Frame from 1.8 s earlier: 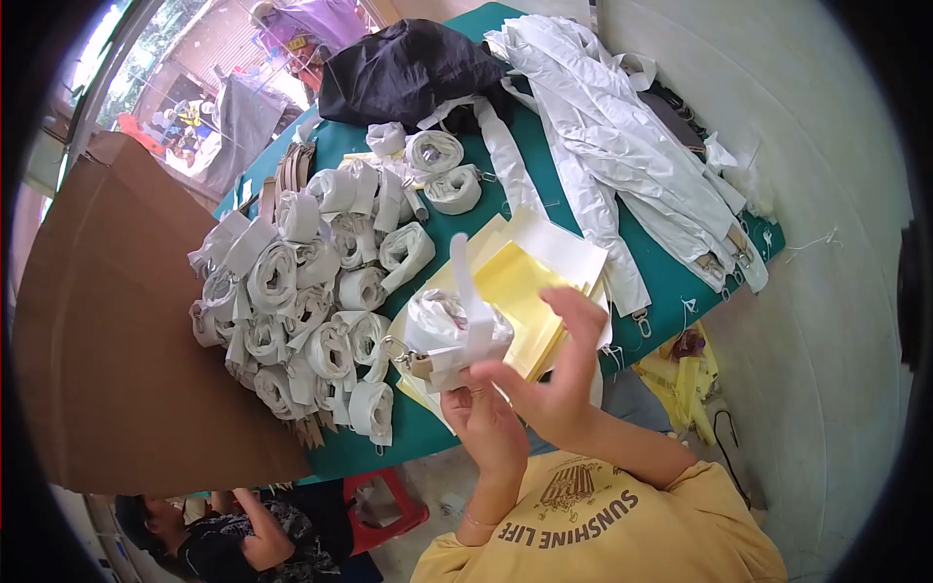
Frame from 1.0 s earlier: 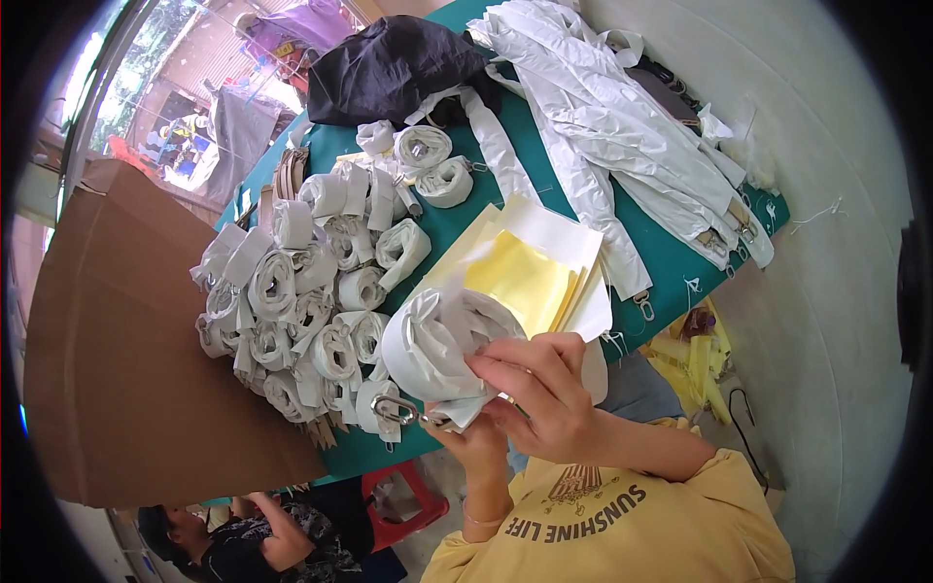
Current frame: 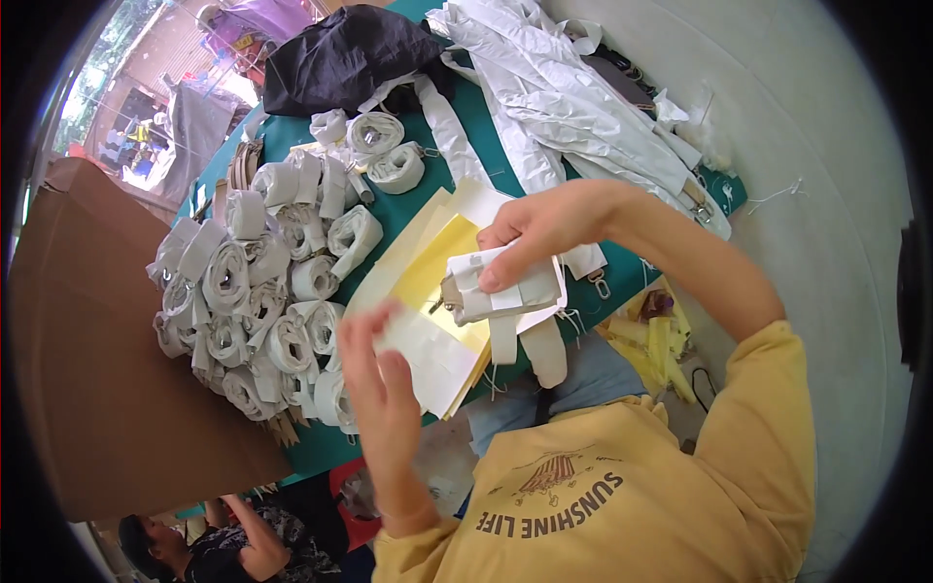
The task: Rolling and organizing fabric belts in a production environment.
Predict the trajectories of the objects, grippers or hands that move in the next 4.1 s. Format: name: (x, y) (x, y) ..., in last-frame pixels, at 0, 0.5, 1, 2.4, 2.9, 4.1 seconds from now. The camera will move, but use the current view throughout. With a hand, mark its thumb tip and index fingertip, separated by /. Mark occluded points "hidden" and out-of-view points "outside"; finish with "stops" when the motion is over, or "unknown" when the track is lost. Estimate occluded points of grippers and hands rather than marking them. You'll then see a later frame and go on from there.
white-wrapped belt with metal clasp: (500, 284) (497, 286) (493, 309) (487, 308) (361, 148) (373, 167)
left hand: (401, 339)/(418, 311) (474, 282)/(497, 286) (478, 303)/(495, 305) (520, 364)/(496, 326) (377, 191)/(360, 167) (591, 218)/(586, 184)
right hand: (483, 286)/(500, 289) (530, 245)/(497, 189) (535, 336)/(529, 332) (502, 333)/(477, 320) (637, 125)/(630, 118) (607, 230)/(612, 253)

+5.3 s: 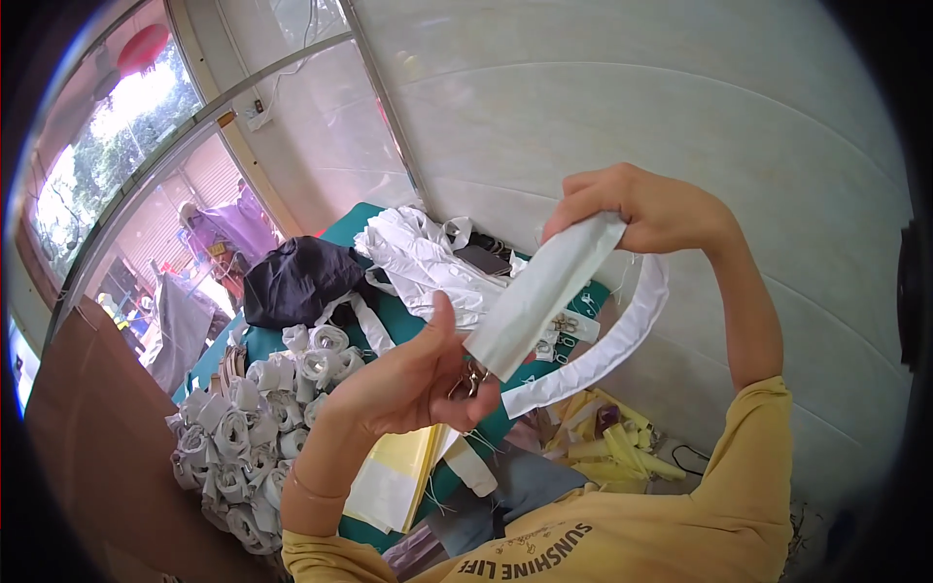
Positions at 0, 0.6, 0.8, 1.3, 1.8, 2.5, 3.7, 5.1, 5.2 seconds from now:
white-wrapped belt with metal clasp: (551, 289) (528, 218) (514, 269) (598, 363) (578, 372) (544, 403) (587, 370) (553, 342) (552, 350)
left hand: (419, 280)/(526, 362) (387, 172)/(463, 141) (404, 149)/(443, 148) (503, 352)/(508, 341) (554, 430)/(544, 434) (544, 399)/(545, 396) (577, 437)/(573, 403) (570, 420)/(562, 382) (566, 421)/(557, 384)
right hand: (607, 248)/(553, 241) (574, 314)/(556, 314) (574, 386)/(555, 394) (627, 367)/(593, 399) (705, 308)/(695, 282) (555, 415)/(548, 404) (629, 368)/(630, 308) (572, 379)/(575, 374) (565, 378)/(572, 376)

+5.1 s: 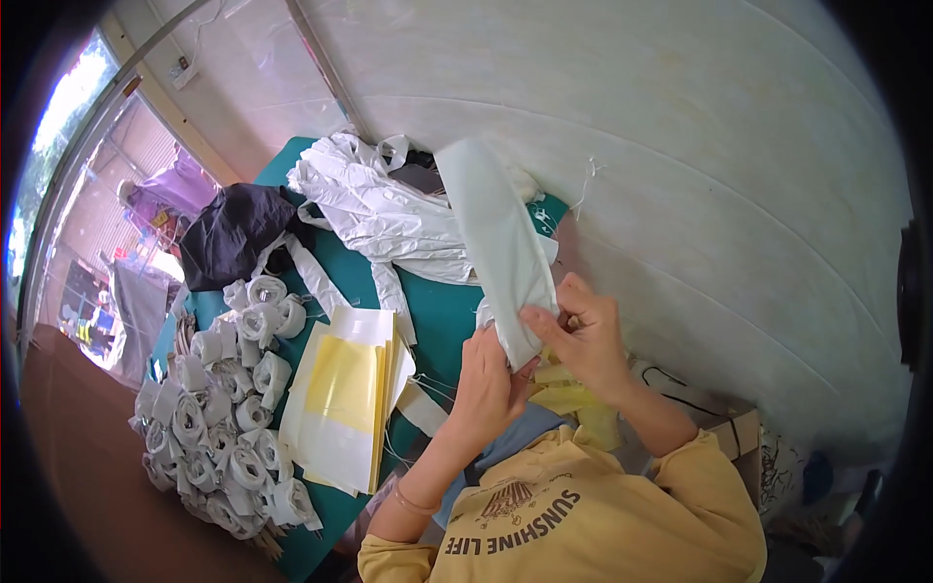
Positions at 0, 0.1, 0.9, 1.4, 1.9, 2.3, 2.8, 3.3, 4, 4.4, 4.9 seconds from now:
white-wrapped belt with metal clasp: (503, 270) (503, 280) (395, 404) (310, 452) (316, 447) (312, 447) (312, 399) (325, 399) (345, 400) (361, 398) (357, 401)
white adhesive strip: hidden hidden hidden hidden (324, 423) (329, 373) (348, 406) (345, 401) (341, 393) (362, 405) (374, 406)
left hand: (532, 362)/(518, 319) (528, 363)/(512, 321) (422, 443)/(406, 413) (320, 455)/(322, 448) (320, 452)/(319, 449) (319, 447)/(316, 447) (322, 410)/(326, 404) (319, 409)/(333, 396) (346, 402)/(352, 399) (365, 407)/(369, 408) (353, 413)/(372, 405)
right hand: (530, 316)/(533, 308) (521, 315)/(530, 311) (400, 408)/(400, 373) (327, 405)/(325, 398) (329, 418)/(336, 426) (325, 362)/(323, 362) (334, 405)/(335, 399) (356, 399)/(370, 391) (349, 391)/(355, 397) (356, 405)/(372, 409) (364, 411)/(375, 407)

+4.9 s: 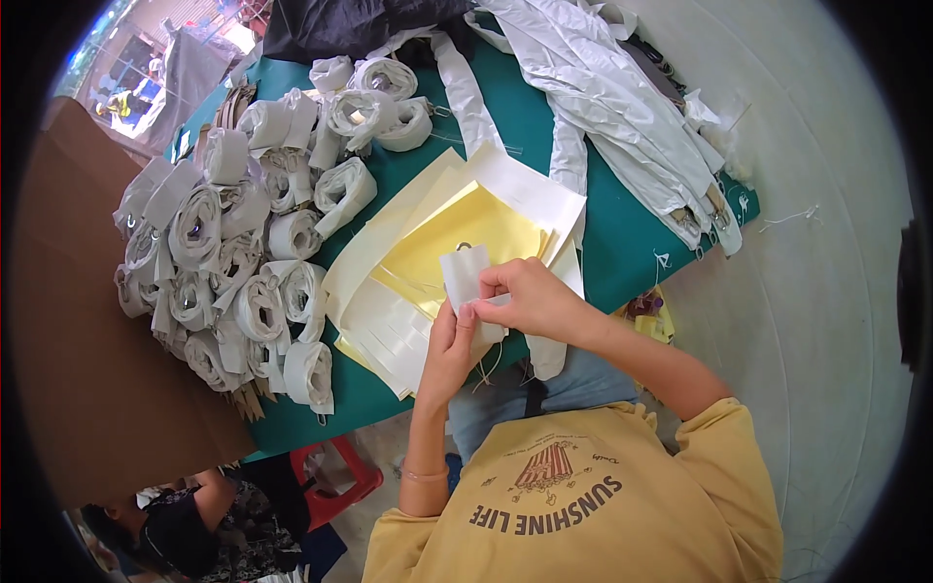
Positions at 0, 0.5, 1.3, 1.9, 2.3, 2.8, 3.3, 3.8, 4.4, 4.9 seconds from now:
white-wrapped belt with metal clasp: (469, 284) (460, 283) (441, 310) (455, 326) (469, 304) (525, 291) (496, 278) (486, 290) (491, 296) (507, 317)
white adhesive strip: (493, 303) (496, 291) (489, 249) (524, 299) (544, 328) (565, 359) (525, 321) (538, 362) (530, 316) hidden
left hand: (462, 302)/(483, 296) (458, 299)/(475, 298) (465, 361)/(451, 333) (475, 370)/(446, 336) (498, 353)/(453, 314) (516, 304)/(512, 245) (472, 259)/(492, 270) (465, 271)/(487, 282) (496, 309)/(478, 293) (512, 347)/(496, 307)
right hand: (479, 306)/(493, 304) (506, 278)/(521, 274) (511, 359)/(514, 320) (518, 386)/(516, 347) (525, 356)/(517, 284) (562, 305)/(516, 250) (543, 271)/(537, 186) (523, 325)/(516, 325) (515, 316)/(511, 311) (512, 322)/(519, 291)

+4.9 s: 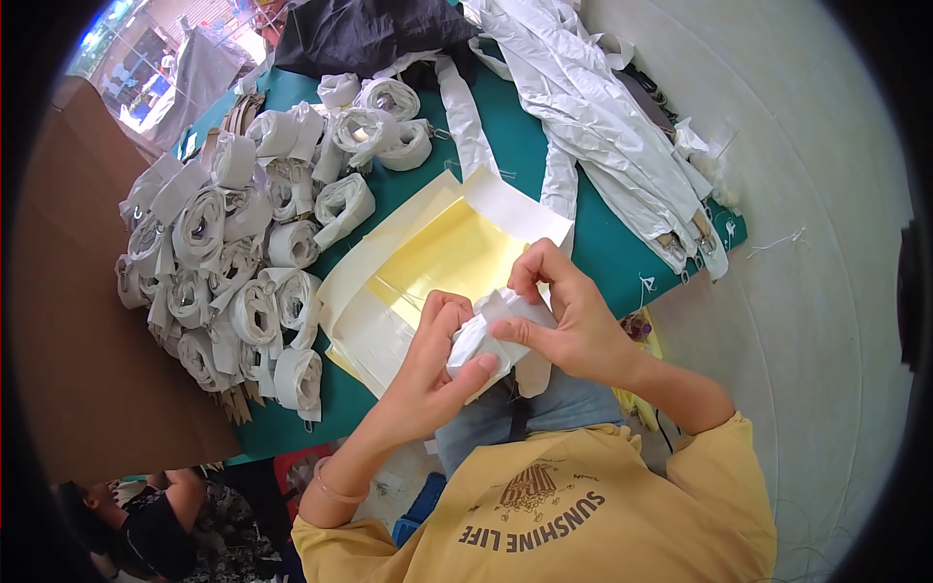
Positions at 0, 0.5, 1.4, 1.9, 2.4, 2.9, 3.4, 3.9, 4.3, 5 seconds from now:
white-wrapped belt with metal clasp: (493, 332) (483, 346) (501, 112) stops
white-wrapped belt with metal clasp: hidden hidden (663, 180) (631, 136) (683, 189) hidden hidden (897, 365) (832, 296) (833, 314)
left hand: (495, 360)/(482, 322) (489, 360)/(483, 319) (466, 325)/(467, 293) (604, 203)/(639, 170) (670, 180)/(674, 173) unknown
right hand: (496, 335)/(504, 305) (497, 340)/(494, 312) (664, 225)/(675, 213) (660, 184)/(664, 182) (706, 244)/(701, 238) unknown

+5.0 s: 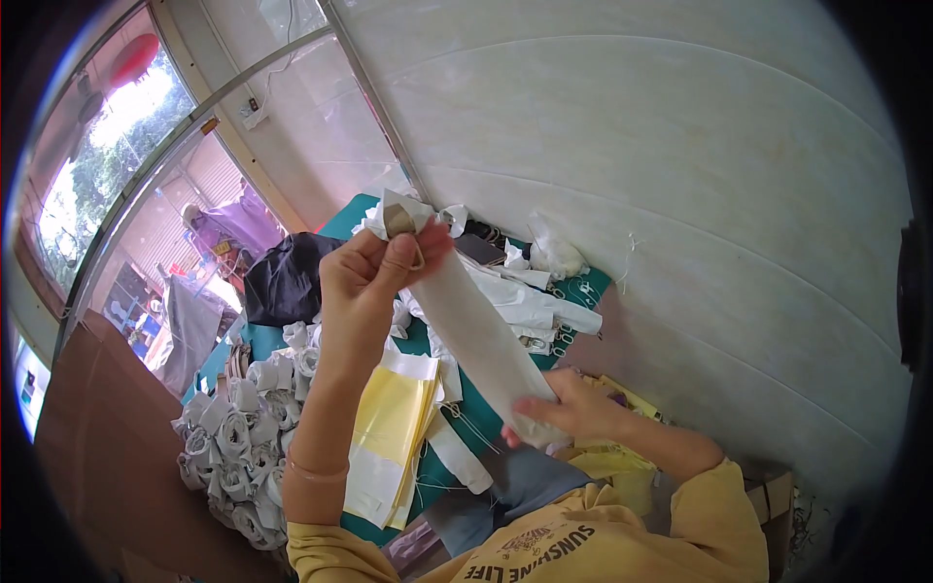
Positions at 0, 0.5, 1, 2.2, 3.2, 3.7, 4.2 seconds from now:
white-wrapped belt with metal clasp: (474, 328) (585, 340) (655, 368) (480, 395) (568, 422) (582, 435) (599, 420)
left hand: (417, 240)/(437, 244) (497, 356)/(488, 347) (566, 416)/(549, 440) (474, 415)/(454, 359) (547, 462)/(570, 411) (580, 443)/(542, 387) (595, 451)/(567, 406)
right hand: (519, 406)/(504, 406) (624, 306)/(559, 343) (790, 307)/(728, 260) (508, 433)/(502, 441) (577, 441)/(565, 433) (643, 468)/(626, 418) (686, 464)/(619, 442)

